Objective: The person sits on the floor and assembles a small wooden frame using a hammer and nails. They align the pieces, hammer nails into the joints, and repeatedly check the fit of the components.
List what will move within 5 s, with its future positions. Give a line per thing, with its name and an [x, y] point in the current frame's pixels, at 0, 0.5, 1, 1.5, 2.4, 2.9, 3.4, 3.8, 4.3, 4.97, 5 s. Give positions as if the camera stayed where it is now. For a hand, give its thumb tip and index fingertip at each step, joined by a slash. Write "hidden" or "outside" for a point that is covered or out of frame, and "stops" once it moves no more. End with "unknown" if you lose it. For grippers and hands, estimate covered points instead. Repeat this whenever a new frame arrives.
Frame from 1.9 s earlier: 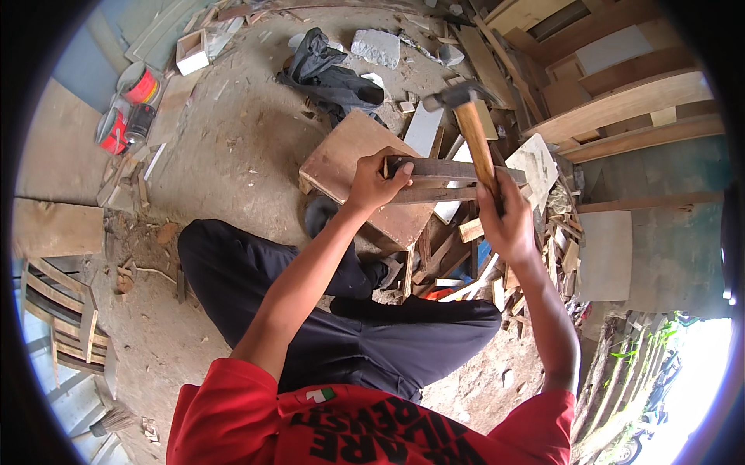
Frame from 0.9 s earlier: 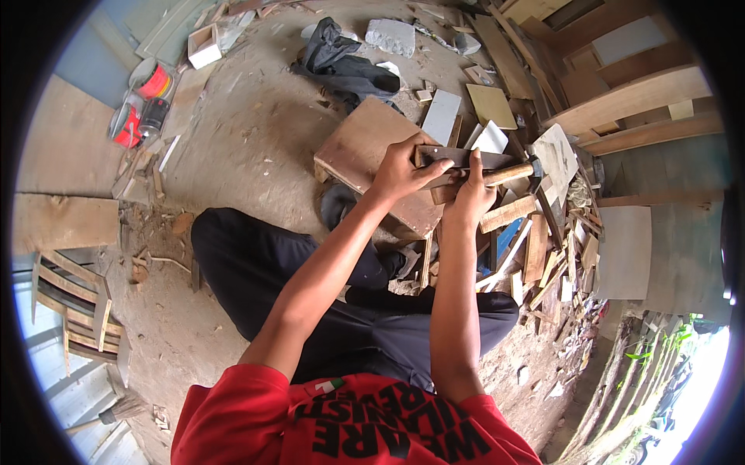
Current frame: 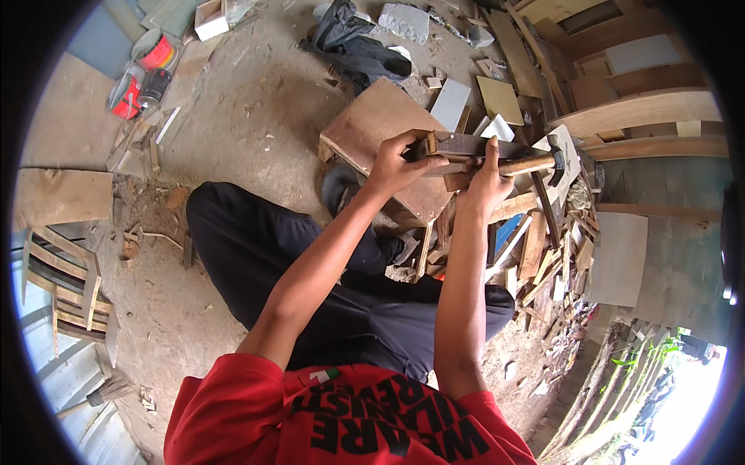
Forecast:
claw hammer with wooden handle: [518, 166] [521, 164] [523, 168] [521, 170] [524, 168] [523, 167] [525, 168] [529, 167] [535, 162] [516, 161] [531, 157]
small dark wooden frame: [473, 146] [471, 144] [475, 147] [475, 148] [474, 147] [474, 147] [478, 148] [482, 148] [491, 139] [490, 151] [493, 149]
left hand: [444, 163]/[436, 138] [443, 160]/[437, 140] [469, 166]/[459, 118] [460, 164]/[449, 135] [458, 162]/[449, 144] [457, 162]/[449, 145] [478, 166]/[466, 119] [469, 156]/[466, 135] [467, 151]/[462, 131] stops
right hand: [494, 139]/[498, 148] [494, 138]/[502, 146] [495, 141]/[506, 145] [494, 143]/[498, 150] [492, 143]/[500, 148] [493, 142]/[501, 148] [497, 143]/[505, 147] [498, 142]/[505, 149] [514, 172]/[503, 175] [511, 216]/[519, 221] [517, 210]/[524, 216]

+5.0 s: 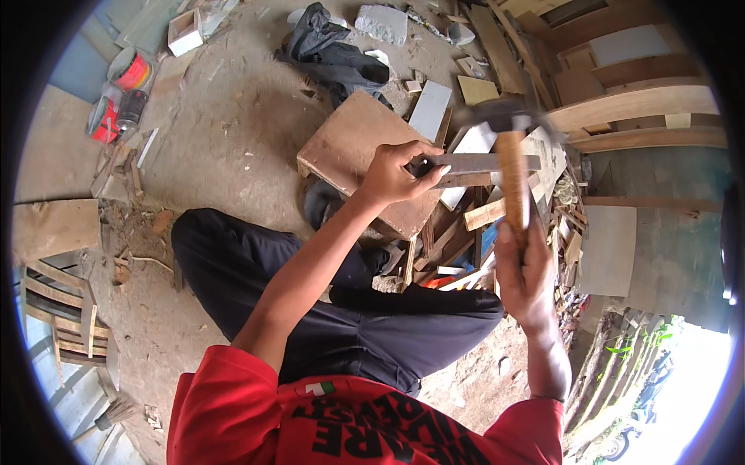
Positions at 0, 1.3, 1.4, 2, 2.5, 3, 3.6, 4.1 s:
claw hammer with wooden handle: [513, 177] [559, 184] [476, 199] [478, 196] [555, 206] [492, 184] [440, 253] [432, 243]
small dark wooden frame: [475, 164] [480, 161] [493, 164] [492, 166] [483, 160] [471, 162] [472, 156] [473, 156]
left hand: [444, 167]/[442, 152] [446, 165]/[442, 151] [446, 168]/[444, 154] [446, 168]/[444, 155] [446, 164]/[444, 152] [447, 167]/[440, 151] [425, 171]/[418, 150] [390, 106]/[414, 135]
right hand: [498, 233]/[506, 237] [493, 234]/[502, 228] [488, 240]/[496, 232] [487, 245]/[495, 239] [493, 239]/[496, 236] [479, 233]/[488, 238] [417, 261]/[412, 267] [411, 254]/[408, 261]

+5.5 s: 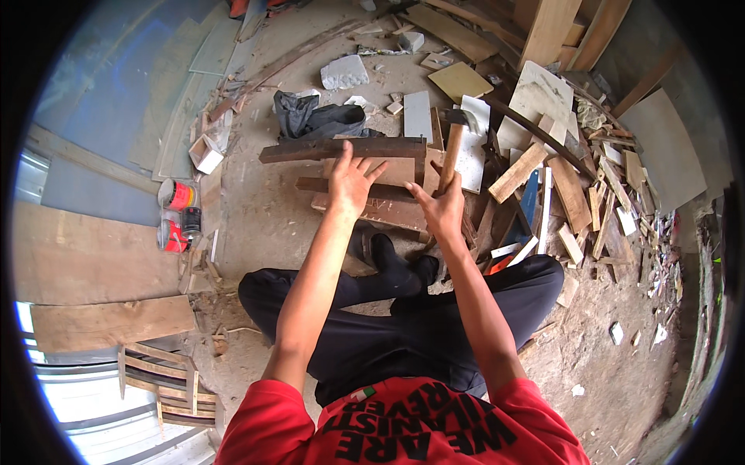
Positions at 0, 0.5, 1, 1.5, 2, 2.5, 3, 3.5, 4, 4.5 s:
claw hammer with wooden handle: [452, 151] [431, 149] [429, 150] [429, 153] [434, 156] [466, 175] [536, 98] [457, 169] [481, 173] [522, 168]
small dark wooden frame: [340, 149] [355, 151] [354, 155] [347, 160] [332, 159] [339, 157] [338, 158] [341, 156] [338, 157] [347, 157]
left hand: [345, 144]/[357, 138] [339, 141]/[342, 137] [338, 145]/[342, 141] [363, 181]/[354, 188] [389, 176]/[389, 163] [389, 169]/[392, 165] [388, 173]/[393, 166] [392, 170]/[396, 163] [389, 172]/[395, 167] [395, 172]/[401, 169]
right hand: [412, 185]/[442, 170] [410, 187]/[426, 178] [405, 190]/[429, 176] [405, 192]/[428, 178] [413, 193]/[431, 183] [488, 211]/[495, 202] [502, 175]/[504, 183] [481, 206]/[492, 210] [489, 222]/[503, 233] [495, 213]/[505, 221]

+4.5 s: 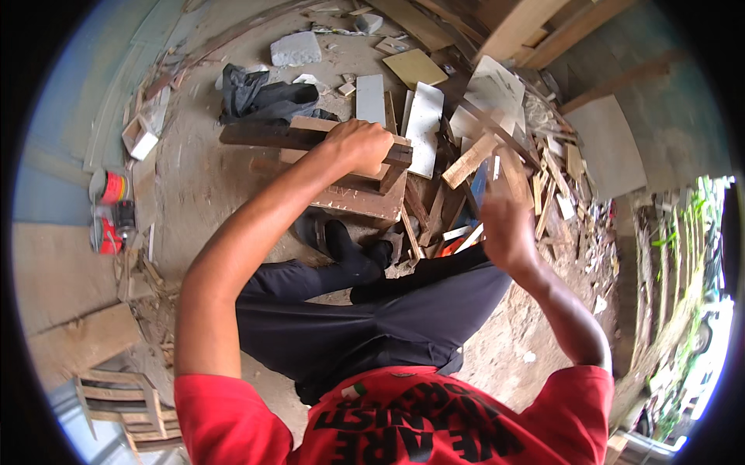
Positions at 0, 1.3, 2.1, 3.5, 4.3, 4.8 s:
claw hammer with wooden handle: [508, 163] [520, 98] [543, 130] [436, 194] hidden hidden
small dark wooden frame: [307, 139] [296, 142] [305, 139] [330, 109] [355, 78] [347, 89]
left hand: [360, 156]/[364, 153] [355, 156]/[358, 153] [360, 159]/[361, 155] [275, 105]/[271, 96] [320, 135]/[310, 114] [316, 170]/[311, 152]
right hand: [484, 202]/[487, 208] [511, 161]/[499, 180] [495, 183]/[490, 196] [424, 204]/[446, 181] [393, 149]/[408, 128] [375, 175]/[383, 153]

